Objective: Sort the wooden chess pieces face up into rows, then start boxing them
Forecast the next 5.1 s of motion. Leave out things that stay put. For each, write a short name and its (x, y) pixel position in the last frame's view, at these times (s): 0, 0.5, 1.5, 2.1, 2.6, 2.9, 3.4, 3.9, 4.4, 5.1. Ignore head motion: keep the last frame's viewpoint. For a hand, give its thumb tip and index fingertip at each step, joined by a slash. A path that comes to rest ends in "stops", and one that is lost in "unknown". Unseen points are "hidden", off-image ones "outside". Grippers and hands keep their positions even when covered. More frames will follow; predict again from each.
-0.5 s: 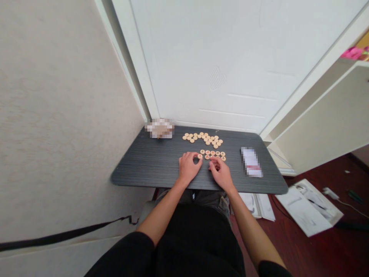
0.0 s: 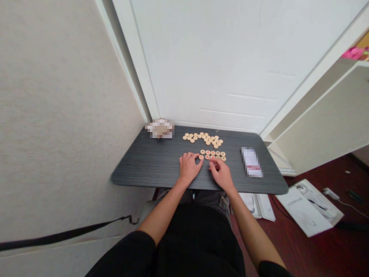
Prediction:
round wooden chess piece: (184, 138) (184, 138) (184, 138) (184, 137) (182, 142) (187, 146) (207, 163) stops
left hand: (202, 160)/(201, 157) (201, 160)/(203, 158) (201, 160)/(204, 157) (187, 147)/(190, 142) (185, 145)/(184, 143) (189, 148)/(189, 147) (209, 167)/(209, 163) (208, 164)/(208, 163) (207, 163)/(208, 161) (208, 165)/(210, 159)

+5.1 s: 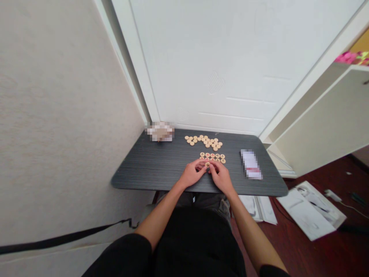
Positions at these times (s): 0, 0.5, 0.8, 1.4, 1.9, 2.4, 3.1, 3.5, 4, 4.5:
round wooden chess piece: (208, 165) (208, 164) (207, 164) (207, 165) (195, 153) stops
round wooden chess piece: (192, 143) (192, 143) (192, 143) (192, 143) (192, 143) (192, 143) (192, 143) (192, 143) (190, 150) (195, 158)
left hand: (208, 168)/(210, 162) (208, 168)/(208, 162) (208, 168)/(209, 162) (208, 170)/(208, 164) (195, 157)/(196, 154) (196, 156)/(196, 151) (195, 158)/(198, 155) (191, 154)/(195, 148) (191, 153)/(193, 151) (197, 161)/(197, 157)
right hand: (211, 166)/(207, 163) (210, 167)/(209, 164) (210, 167)/(209, 163) (210, 166)/(208, 164) (211, 166)/(208, 164) (225, 158)/(224, 154) (225, 161)/(223, 157) (226, 160)/(224, 157) (226, 160)/(224, 157) (220, 163)/(216, 158)

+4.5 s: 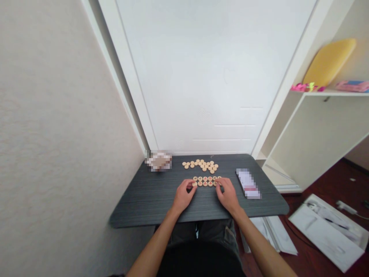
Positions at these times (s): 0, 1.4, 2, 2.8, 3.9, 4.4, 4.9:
round wooden chess piece: (194, 184) (201, 191) (201, 190) (201, 189) (194, 183) stops
left hand: (196, 186)/(196, 182) (201, 190)/(202, 189) (201, 191)/(201, 188) (201, 190)/(200, 189) (195, 185)/(194, 185) stops
right hand: (219, 185)/(214, 182) (201, 195)/(200, 190) (203, 194)/(200, 187) (203, 194)/(199, 188) (204, 193)/(200, 190) (203, 195)/(200, 193) (203, 195)/(200, 193)

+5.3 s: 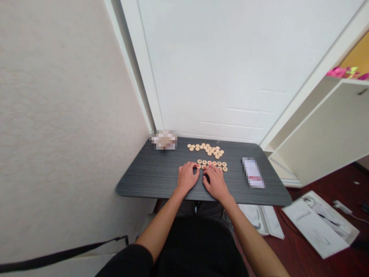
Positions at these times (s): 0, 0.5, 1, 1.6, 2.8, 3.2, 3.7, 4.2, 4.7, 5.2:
round wooden chess piece: (217, 156) (217, 156) (217, 156) (216, 156) (223, 166) (206, 172) stops
left hand: (198, 169)/(199, 167) (198, 169)/(200, 167) (198, 169)/(200, 167) (196, 170)/(198, 166) (200, 171)/(202, 168) (204, 174)/(205, 171) (206, 175)/(206, 173) (205, 174)/(206, 173) (205, 174)/(206, 171) (205, 176)/(206, 169)
right hand: (206, 178)/(203, 176) (206, 178)/(203, 176) (206, 178)/(202, 175) (218, 157)/(214, 156) (224, 166)/(221, 163) (207, 174)/(204, 172) (207, 176)/(203, 173) (206, 176)/(203, 170) (207, 174)/(204, 169) (208, 173)/(206, 170)

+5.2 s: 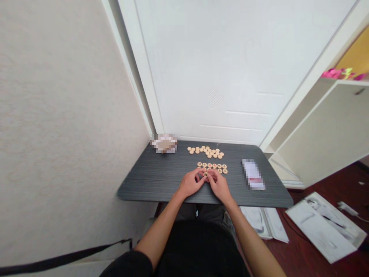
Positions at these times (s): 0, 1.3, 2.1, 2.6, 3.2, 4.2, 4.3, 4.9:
round wooden chess piece: (206, 174) (205, 175) (206, 175) (206, 176) (201, 171) (194, 164) stops
left hand: (205, 178)/(206, 172) (205, 178)/(205, 175) (205, 176)/(205, 175) (205, 180)/(206, 173) (202, 175)/(202, 168) (196, 166)/(194, 163) (196, 166)/(194, 163) (189, 156)/(191, 151)

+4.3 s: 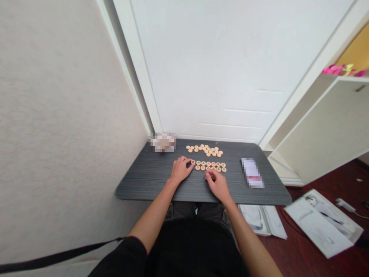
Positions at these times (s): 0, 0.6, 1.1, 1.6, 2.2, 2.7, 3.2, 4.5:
round wooden chess piece: (188, 147) (188, 147) (186, 148) (184, 151) (205, 173) (205, 176) (204, 175) (196, 169)
left hand: (194, 164)/(193, 162) (188, 155)/(189, 150) (186, 153)/(187, 150) (186, 152)/(185, 149) (205, 176)/(205, 173) (206, 178)/(207, 177) (204, 174)/(205, 175) (198, 170)/(199, 169)

